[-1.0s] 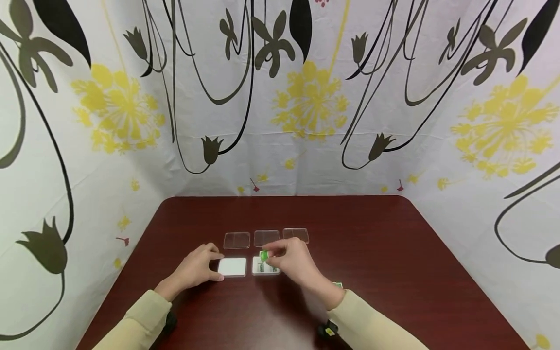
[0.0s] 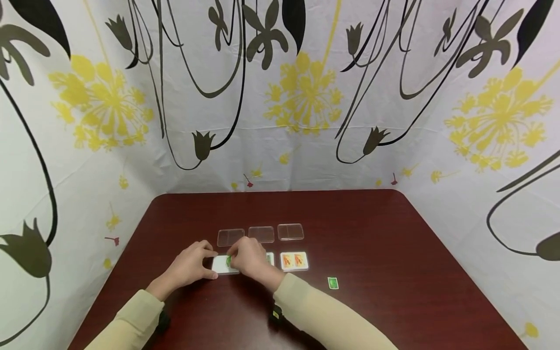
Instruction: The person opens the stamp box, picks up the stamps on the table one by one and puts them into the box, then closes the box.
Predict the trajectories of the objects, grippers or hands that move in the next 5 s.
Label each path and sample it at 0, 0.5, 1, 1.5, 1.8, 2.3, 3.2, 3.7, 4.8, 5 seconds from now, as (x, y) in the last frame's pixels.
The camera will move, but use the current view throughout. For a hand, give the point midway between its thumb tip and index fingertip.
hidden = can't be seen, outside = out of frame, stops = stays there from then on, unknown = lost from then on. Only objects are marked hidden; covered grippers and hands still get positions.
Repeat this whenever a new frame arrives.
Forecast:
right hand: (236, 259) (236, 262) (234, 262) (235, 262) (234, 261) (240, 254) (304, 248) (334, 275) (339, 282) (334, 279)

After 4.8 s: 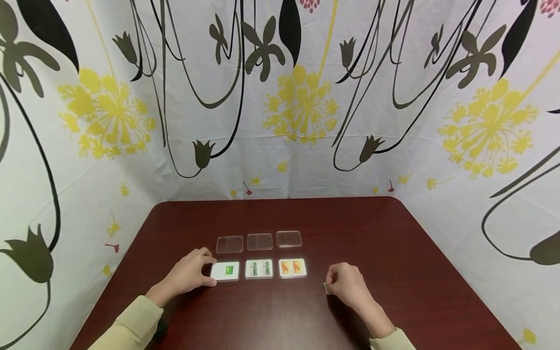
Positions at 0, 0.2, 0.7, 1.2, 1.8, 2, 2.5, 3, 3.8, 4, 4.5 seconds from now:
green stamp: (327, 288) (327, 287) (324, 275) (305, 270) (270, 261) (256, 259) (230, 262) (221, 264) (219, 268) stops
right hand: (335, 287) (331, 284) (327, 275) (308, 270) (273, 260) (259, 258) (236, 256) (229, 259) stops

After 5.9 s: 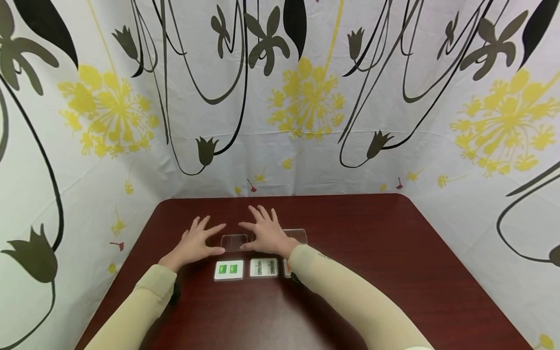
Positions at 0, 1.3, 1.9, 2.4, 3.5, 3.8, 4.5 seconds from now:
clear plastic box lid: (234, 243) (233, 243) (231, 246) (228, 259) (228, 269) stops
left hand: (229, 237) (230, 243) (227, 247) (224, 260) (225, 270) stops
right hand: (245, 236) (247, 243) (245, 247) (244, 260) (243, 271) (243, 271) (243, 276)

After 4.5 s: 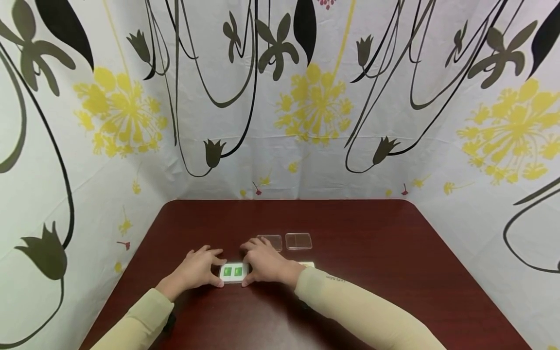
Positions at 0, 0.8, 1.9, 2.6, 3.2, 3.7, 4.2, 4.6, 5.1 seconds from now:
clear plastic box lid: (272, 241) (272, 241) (272, 241) (269, 243) (269, 243) (269, 243) (269, 241) (270, 247) (269, 262)
left hand: (230, 273) (230, 273) (258, 235) (267, 243) (267, 244) (267, 243) (266, 241) (267, 248) (264, 264)
right hand: (249, 278) (248, 277) (274, 239) (281, 241) (280, 244) (281, 244) (282, 242) (283, 249) (282, 263)

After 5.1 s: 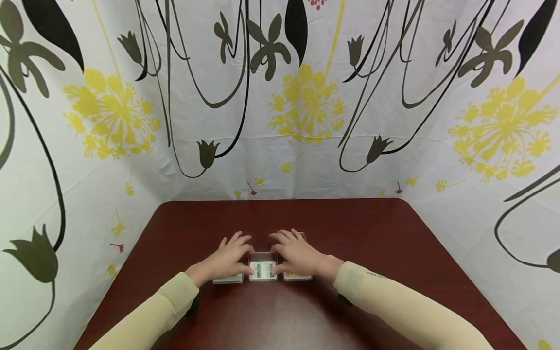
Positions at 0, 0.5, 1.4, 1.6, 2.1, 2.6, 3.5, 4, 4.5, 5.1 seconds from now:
right hand: (277, 263) (277, 269) (276, 271) stops

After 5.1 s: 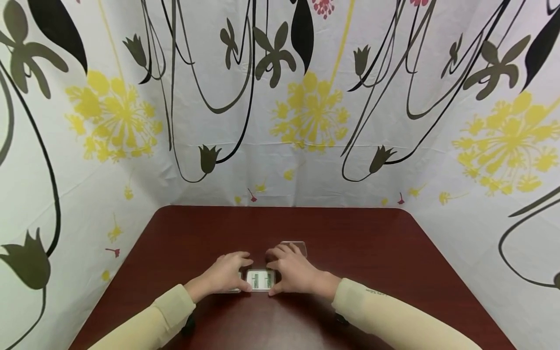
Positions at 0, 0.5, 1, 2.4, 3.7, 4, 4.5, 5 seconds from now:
clear plastic box lid: (296, 247) (296, 247) (296, 247) (295, 250) (295, 249) (295, 249) (296, 251) (297, 261)
left hand: (258, 275) (270, 254) (287, 238) (292, 249) (293, 249) (293, 249) (293, 251) (295, 263)
right hand: (272, 281) (282, 261) (299, 245) (306, 249) (308, 249) (308, 249) (309, 251) (311, 263)

